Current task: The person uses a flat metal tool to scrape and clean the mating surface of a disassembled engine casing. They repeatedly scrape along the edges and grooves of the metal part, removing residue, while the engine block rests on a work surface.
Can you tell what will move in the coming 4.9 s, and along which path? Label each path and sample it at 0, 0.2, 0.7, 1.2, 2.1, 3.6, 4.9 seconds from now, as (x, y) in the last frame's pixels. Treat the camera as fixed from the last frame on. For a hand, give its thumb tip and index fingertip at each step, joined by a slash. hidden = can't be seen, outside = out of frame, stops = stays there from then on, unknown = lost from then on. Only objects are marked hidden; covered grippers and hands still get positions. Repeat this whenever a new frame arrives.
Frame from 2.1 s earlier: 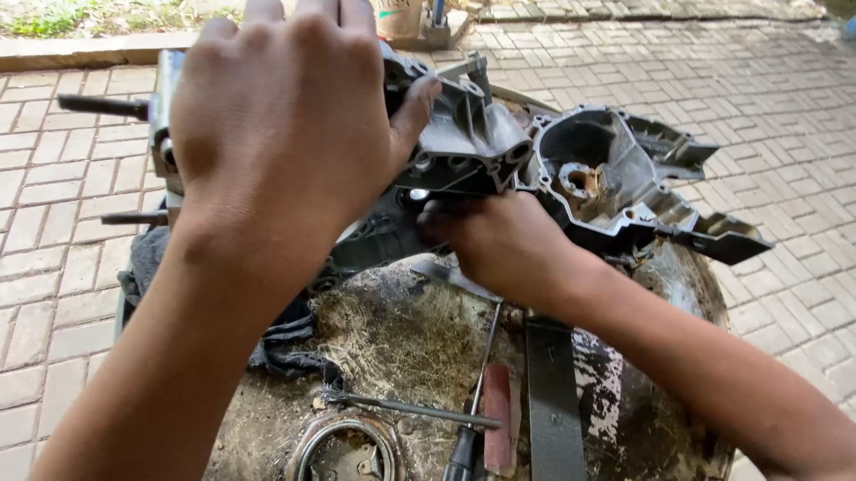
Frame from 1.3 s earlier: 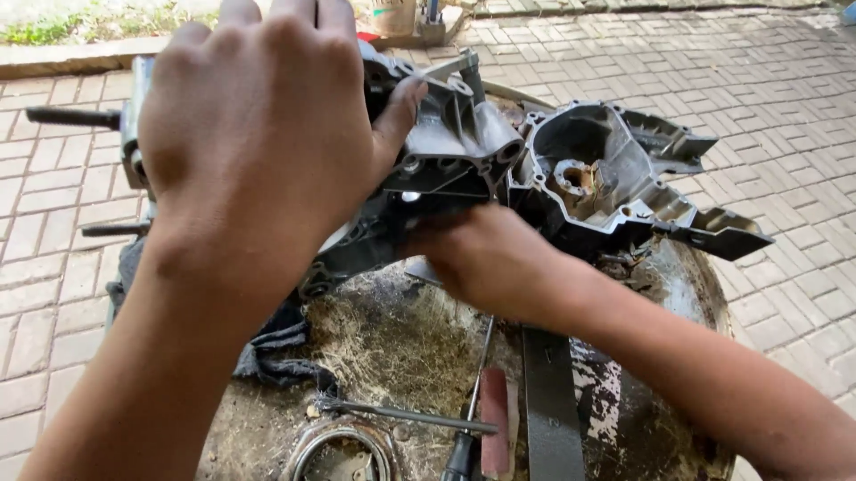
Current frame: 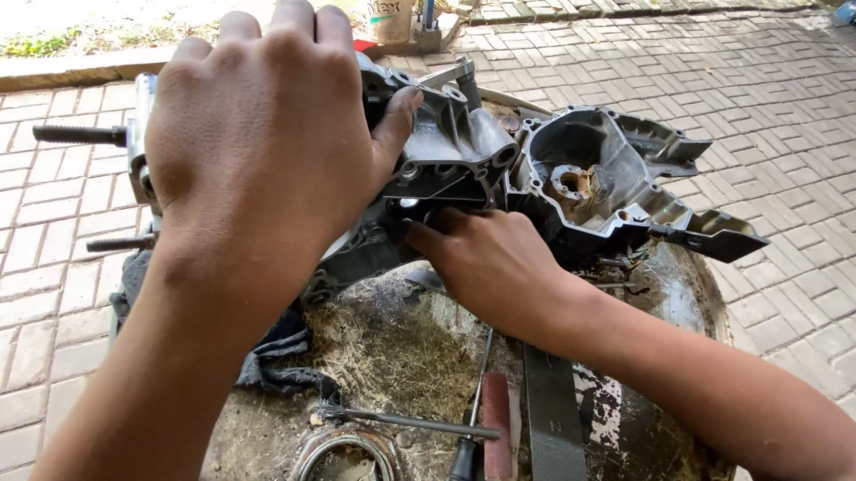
left hand: (426, 97)/(310, 29) (427, 99)/(316, 45) (422, 95)/(312, 48) (426, 95)/(318, 44) (426, 92)/(317, 66) (427, 100)/(313, 66) (427, 95)/(324, 89)
right hand: (437, 243)/(388, 216) (419, 245)/(409, 226) (427, 257)/(402, 235) (428, 258)/(398, 236) (435, 279)/(393, 266) (415, 258)/(389, 239) (415, 248)/(389, 244)

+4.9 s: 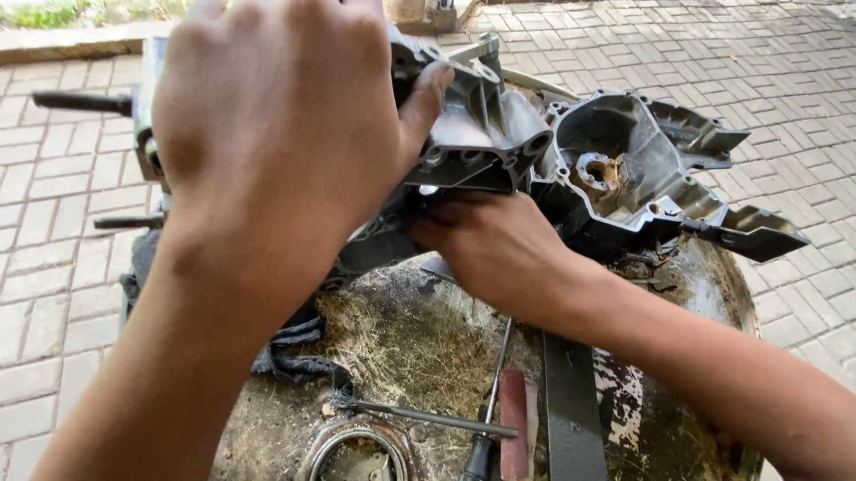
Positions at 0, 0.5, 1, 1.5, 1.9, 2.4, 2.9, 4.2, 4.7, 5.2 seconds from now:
small dark flat scraper: hidden hidden (439, 206) (435, 228) (439, 229) (439, 231) (430, 217) (422, 231) stops
left hand: (457, 71)/(345, 61) (459, 72)/(343, 7) (459, 74)/(339, 6) (454, 73)/(337, 5) (454, 72)/(346, 5) (455, 71)/(343, 6) (454, 72)/(347, 12) (468, 70)/(337, 37) (468, 81)/(339, 23) (462, 80)/(337, 19)
right hand: (434, 237)/(407, 231) (442, 259)/(450, 246) (447, 249)/(434, 229) (439, 270)/(434, 247) (451, 264)/(447, 256) (466, 269)/(464, 268) (464, 265)/(433, 228) (473, 271)/(433, 250) (472, 268)/(427, 243) (460, 286)/(417, 241)

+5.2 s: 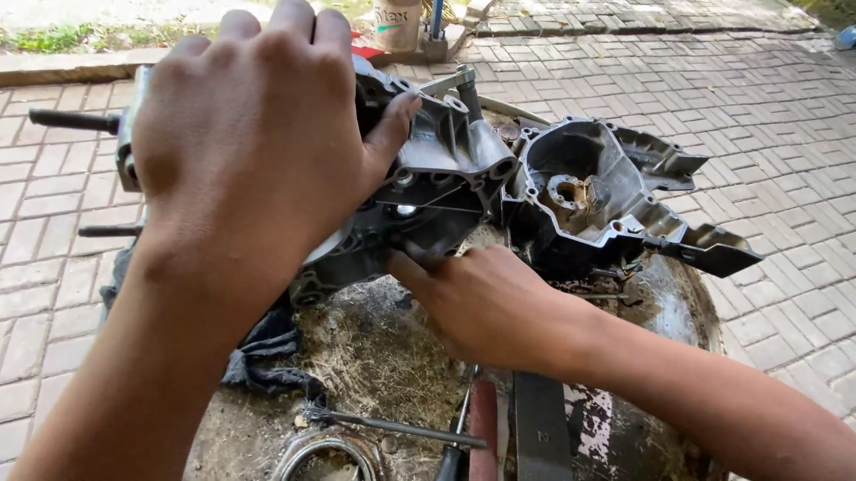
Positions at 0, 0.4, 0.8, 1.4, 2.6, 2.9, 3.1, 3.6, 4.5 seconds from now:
small dark flat scraper: (397, 244) hidden hidden hidden hidden (407, 237) (411, 237) (415, 240) (399, 247)
left hand: (425, 106)/(310, 52) (433, 108)/(314, 58) (430, 103)/(305, 56) (432, 108)/(310, 77) (427, 105)/(314, 55) (419, 110)/(310, 67) (422, 110)/(313, 65) (426, 104)/(311, 58) (426, 97)/(310, 92)
right hand: (431, 297)/(390, 255) (427, 305)/(380, 237) (444, 307)/(400, 265) (427, 277)/(372, 234) (451, 268)/(420, 263) (430, 270)/(408, 262) (436, 264)/(413, 254) (423, 276)/(417, 262) (415, 275)/(407, 263)

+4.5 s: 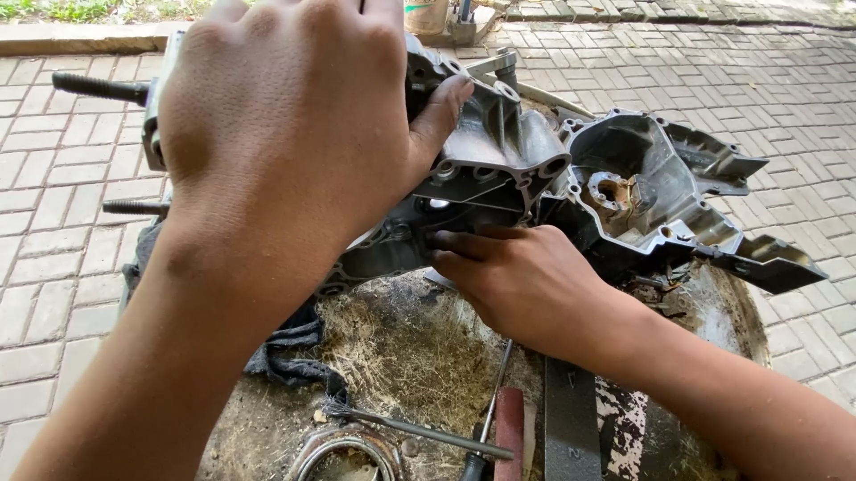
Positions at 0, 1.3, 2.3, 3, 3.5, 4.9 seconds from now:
left hand: (477, 81)/(350, 69) (484, 82)/(366, 69) (476, 96)/(356, 28) (475, 86)/(360, 18) (470, 86)/outside (475, 85)/(365, 28)
right hand: (446, 274)/(438, 261) (444, 264)/(427, 260) (441, 264)/(414, 260) (450, 273)/(420, 263) (476, 242)/(453, 242) (452, 263)/(430, 252)

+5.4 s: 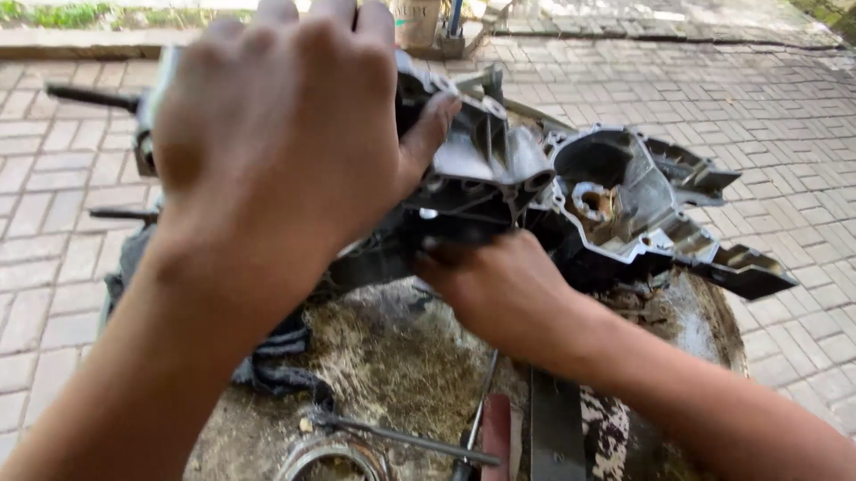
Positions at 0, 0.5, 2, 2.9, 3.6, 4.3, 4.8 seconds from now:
left hand: (467, 111)/(343, 55) (462, 97)/(342, 103) (469, 104)/(342, 60) (461, 99)/(354, 27) (462, 99)/(357, 34) (466, 99)/(349, 40) (468, 98)/(350, 49)
right hand: (422, 268)/(421, 262) (434, 275)/(423, 272) (439, 286)/(425, 274) (438, 283)/(432, 276) (439, 268)/(426, 267) stops

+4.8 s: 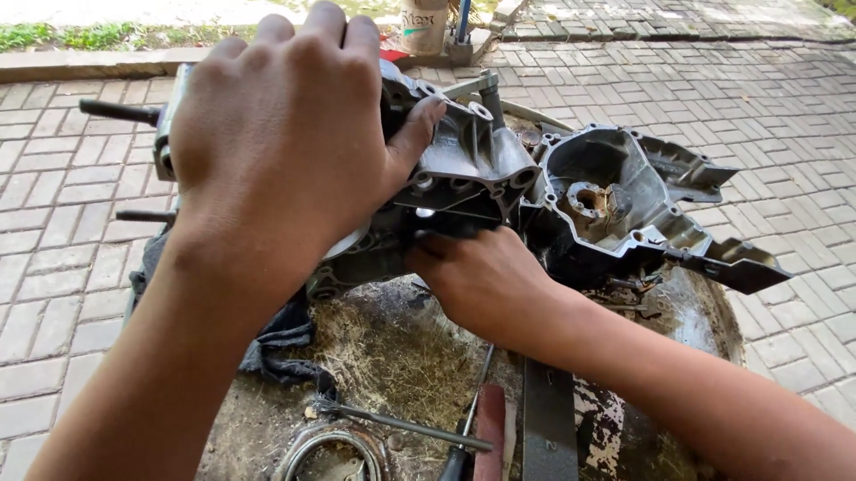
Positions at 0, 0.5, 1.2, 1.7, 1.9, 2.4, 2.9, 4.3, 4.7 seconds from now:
left hand: (452, 106)/(343, 67) (454, 105)/(344, 63) (446, 106)/(347, 59) (446, 106)/(351, 51) (445, 106)/(348, 46) (445, 113)/(348, 53) (444, 118)/(344, 64) stops
right hand: (434, 268)/(419, 262) (426, 267)/(409, 258) (433, 262)/(414, 248) (432, 266)/(410, 263) (441, 264)/(414, 258) (430, 264)/(412, 261) (411, 270)/(413, 265) (431, 289)/(412, 285) (425, 265)/(411, 261)

